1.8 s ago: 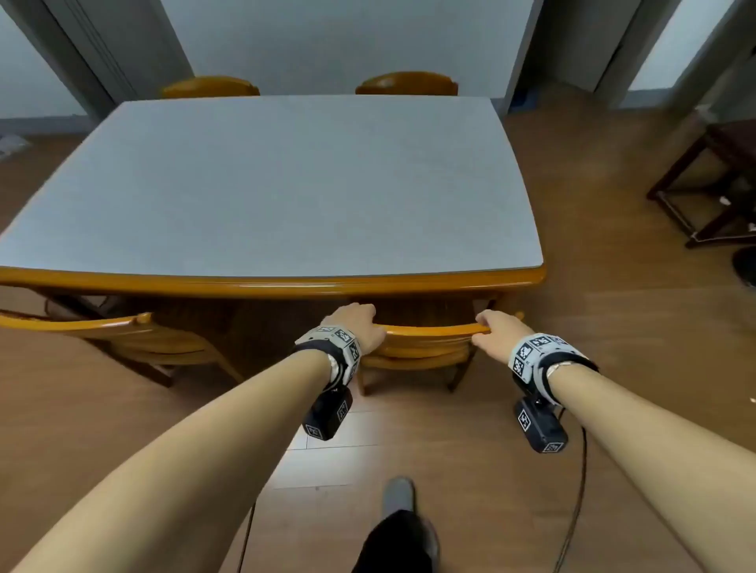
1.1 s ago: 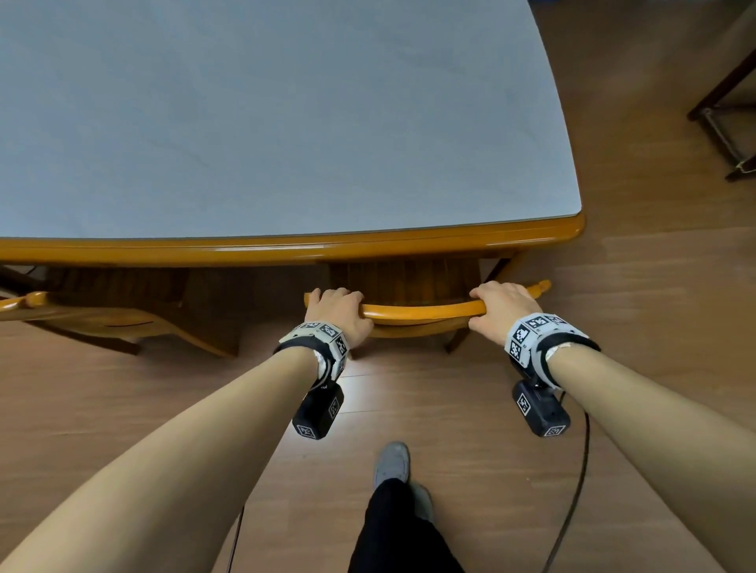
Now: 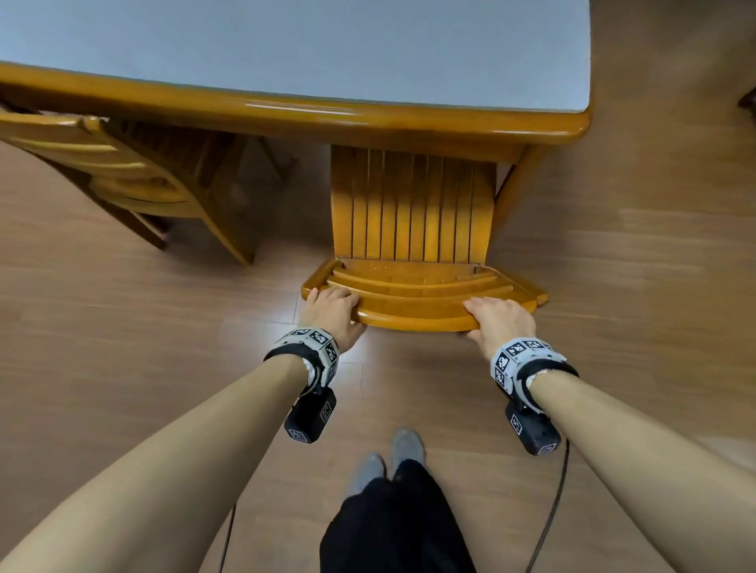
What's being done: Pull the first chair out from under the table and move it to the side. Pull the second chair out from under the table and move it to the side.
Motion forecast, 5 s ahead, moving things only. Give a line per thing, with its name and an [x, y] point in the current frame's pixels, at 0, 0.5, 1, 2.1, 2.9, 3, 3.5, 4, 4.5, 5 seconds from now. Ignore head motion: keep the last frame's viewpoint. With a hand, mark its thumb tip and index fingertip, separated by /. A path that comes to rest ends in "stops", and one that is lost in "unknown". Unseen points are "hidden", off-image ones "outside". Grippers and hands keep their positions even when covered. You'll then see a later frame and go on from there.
wooden slatted chair: [413, 248] [404, 338] [420, 441] outside outside outside [466, 414] stops
left hand: [368, 320]/[360, 300] [358, 422]/[350, 391] [370, 548]/[359, 498] outside outside outside outside/[192, 556] outside outside outside
right hand: [466, 331]/[468, 306] [467, 439]/[466, 406] [498, 563]/[492, 518] outside outside outside outside/[374, 537] [34, 314]/[71, 270] outside [25, 123]/[53, 105]

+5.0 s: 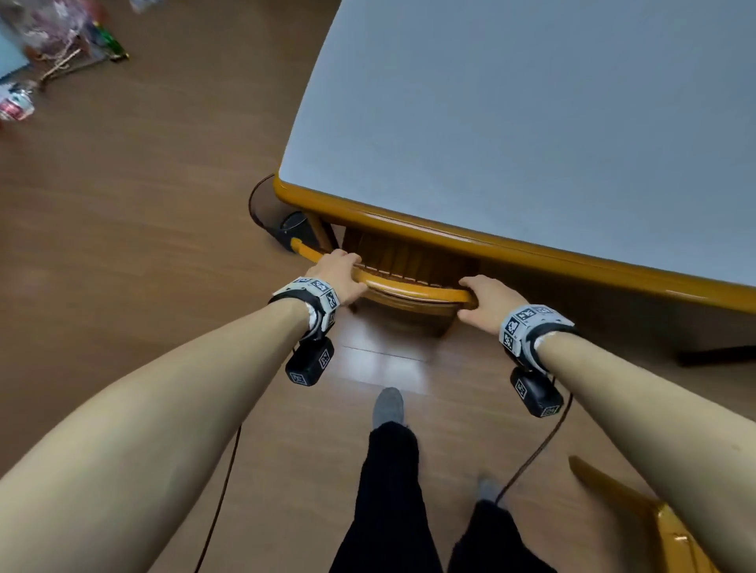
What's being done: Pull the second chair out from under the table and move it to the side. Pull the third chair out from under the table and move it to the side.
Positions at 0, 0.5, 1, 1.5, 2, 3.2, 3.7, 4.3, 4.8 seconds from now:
wooden slatted chair: [399, 281] [406, 277] [412, 295] [413, 379] [409, 486] [462, 481] stops
left hand: [365, 283]/[358, 257] [352, 281]/[347, 264] [346, 370]/[341, 348] [333, 570]/[331, 535] outside outside outside outside outside
right hand: [459, 313]/[460, 279] [436, 301]/[441, 286] [435, 392]/[440, 374] outside/[449, 553] outside outside [69, 538]/[99, 487] [79, 163]/[104, 152] [155, 8]/[179, 7]

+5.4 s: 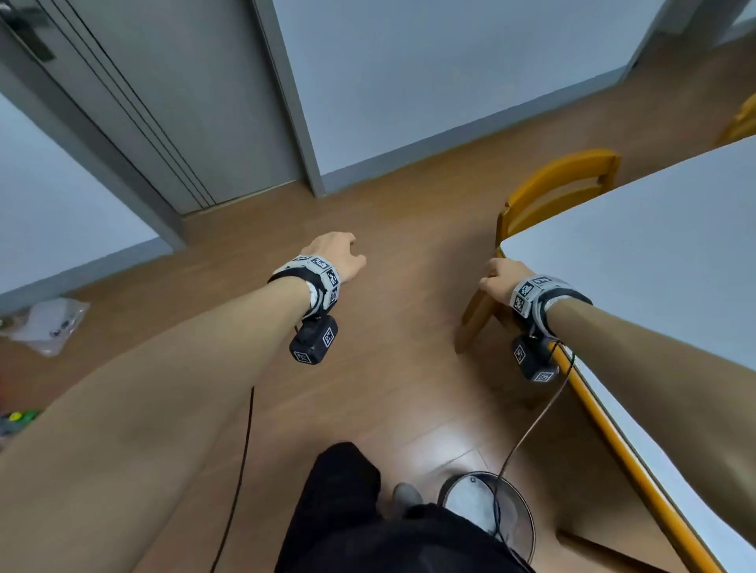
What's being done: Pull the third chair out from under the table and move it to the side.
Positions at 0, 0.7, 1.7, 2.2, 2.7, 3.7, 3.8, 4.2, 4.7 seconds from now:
wooden slatted chair: [553, 198] [553, 198] [560, 185] [551, 191] [531, 177] [408, 174] [397, 178] [359, 206] [316, 246]
left hand: [361, 254]/[352, 236] [490, 133]/[497, 127] [555, 160]/[574, 173] [551, 162]/[565, 168] [509, 151]/[524, 154] [362, 174]/[374, 173] [350, 178]/[363, 177] [312, 209]/[325, 206] [273, 262]/[288, 257]
right hand: [480, 279]/[487, 262] [538, 196]/[555, 197] [528, 180]/[544, 195] [518, 180]/[525, 193] [487, 172]/[494, 183] [370, 212]/[379, 213] [359, 217]/[367, 218] [333, 252]/[337, 251] [318, 307]/[324, 295]

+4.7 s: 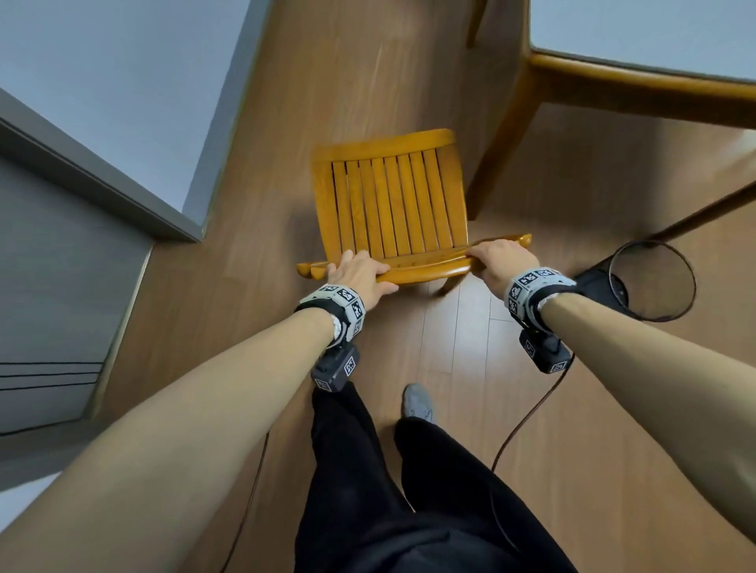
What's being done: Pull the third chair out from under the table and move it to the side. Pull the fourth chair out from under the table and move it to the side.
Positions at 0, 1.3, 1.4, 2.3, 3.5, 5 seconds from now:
wooden slatted chair: [396, 225] [415, 252] stops
left hand: [395, 282]/[389, 265] [148, 47]/[147, 36] [144, 16]/[144, 7] outside outside outside
right hand: [485, 266]/[467, 254] [277, 58]/[281, 56] [269, 38]/[274, 38] outside outside outside

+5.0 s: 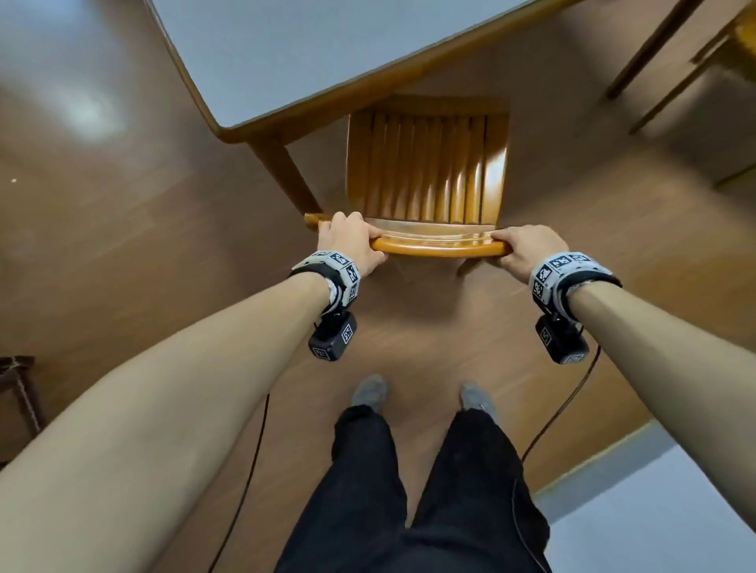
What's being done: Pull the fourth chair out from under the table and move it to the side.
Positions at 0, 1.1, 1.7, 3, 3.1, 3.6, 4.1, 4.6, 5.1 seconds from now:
wooden slatted chair: [425, 195] [363, 318] [261, 353] [166, 364] [168, 363] [198, 383] [286, 422] [422, 483] [531, 532]
left hand: [390, 248]/[385, 235] [217, 353]/[237, 331] [120, 327]/[150, 315] [95, 302]/[123, 305] [97, 302]/[125, 305] [137, 316]/[161, 323] [244, 359]/[261, 368] [418, 415]/[427, 429] [570, 431]/[568, 454]
right hand: [488, 256]/[491, 245] [280, 440]/[299, 425] [121, 423]/[155, 428] [69, 384]/[85, 408] [71, 383]/[85, 409] [109, 404]/[130, 426] [205, 452]/[218, 472] [348, 502]/[355, 525] [459, 507]/[451, 514]

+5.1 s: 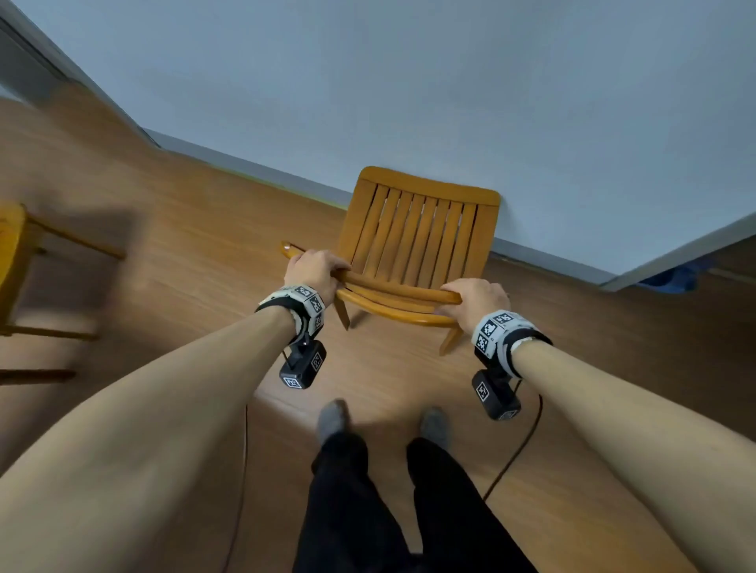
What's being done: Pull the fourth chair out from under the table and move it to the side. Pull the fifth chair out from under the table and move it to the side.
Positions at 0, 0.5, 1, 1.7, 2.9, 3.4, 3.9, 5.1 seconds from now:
wooden slatted chair: [413, 258] [365, 258] [349, 275] [429, 293] stops
left hand: [338, 277]/[353, 268] [311, 299]/[319, 293] [281, 304]/[292, 278] outside outside outside outside outside
right hand: [436, 305]/[444, 305] [395, 332]/[395, 325] [376, 332]/[377, 305] [73, 193]/[73, 174] outside outside outside outside

